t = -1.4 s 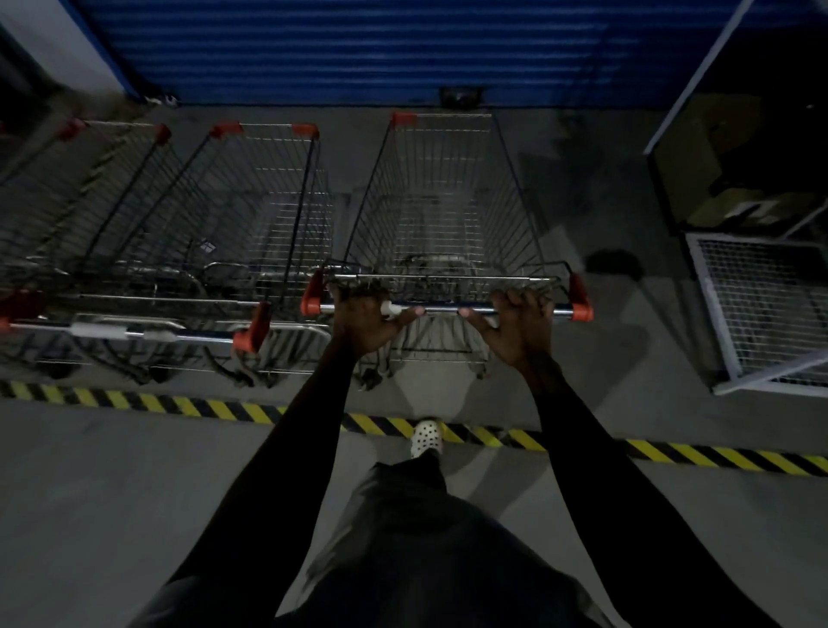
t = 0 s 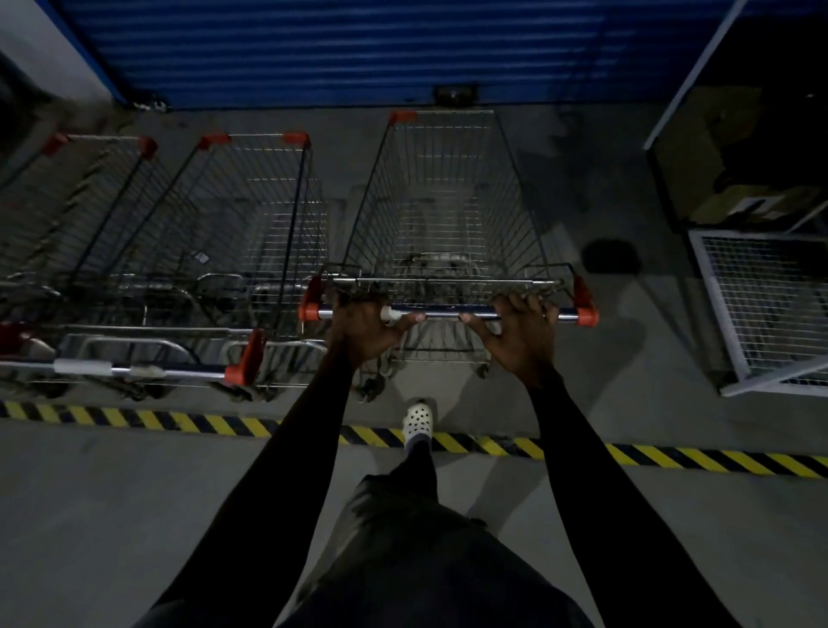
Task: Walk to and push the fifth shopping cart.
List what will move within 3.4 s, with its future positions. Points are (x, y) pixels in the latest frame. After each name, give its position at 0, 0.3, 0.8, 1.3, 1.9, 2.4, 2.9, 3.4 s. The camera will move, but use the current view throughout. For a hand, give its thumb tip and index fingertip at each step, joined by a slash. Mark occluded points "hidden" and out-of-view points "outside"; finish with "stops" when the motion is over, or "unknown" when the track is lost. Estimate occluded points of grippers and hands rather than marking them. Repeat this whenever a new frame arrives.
wire shopping cart with red corners: (445, 228) (442, 175) (429, 126) (426, 165) (430, 229) (429, 264) (425, 282) (424, 288)
left hand: (419, 313)/(377, 318) (417, 251)/(384, 256) (401, 195)/(370, 203) (399, 240)/(367, 244) (401, 315)/(361, 323) (401, 357)/(360, 367) (398, 379)/(357, 380) (393, 386)/(357, 378)
right hand: (469, 314)/(497, 312) (466, 254)/(491, 254) (445, 197)/(470, 201) (445, 241)/(471, 244) (453, 319)/(483, 317) (454, 360)/(485, 355) (454, 377)/(486, 378) (453, 386)/(484, 385)

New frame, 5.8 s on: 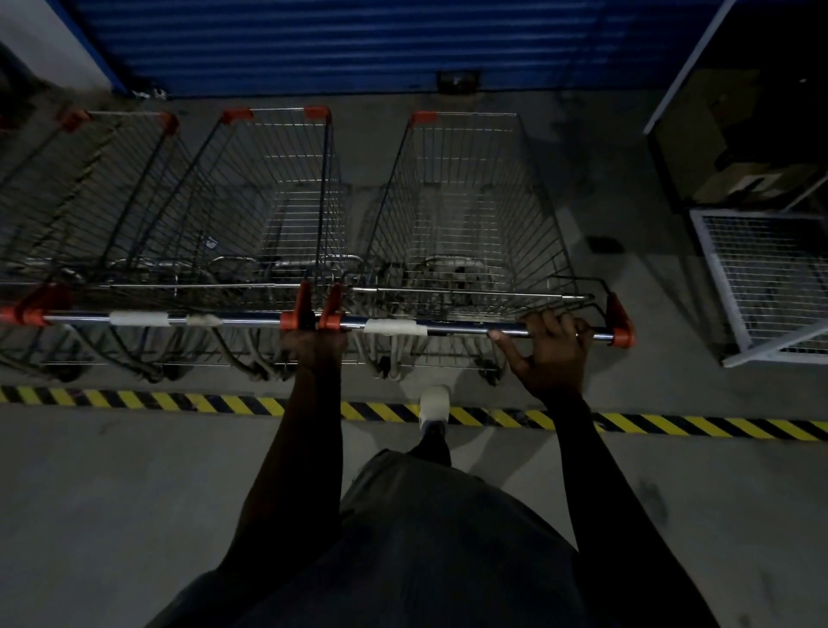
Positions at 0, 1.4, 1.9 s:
left hand: (299, 307)/(312, 291) (443, 327)/(434, 321) (443, 327)/(433, 323)

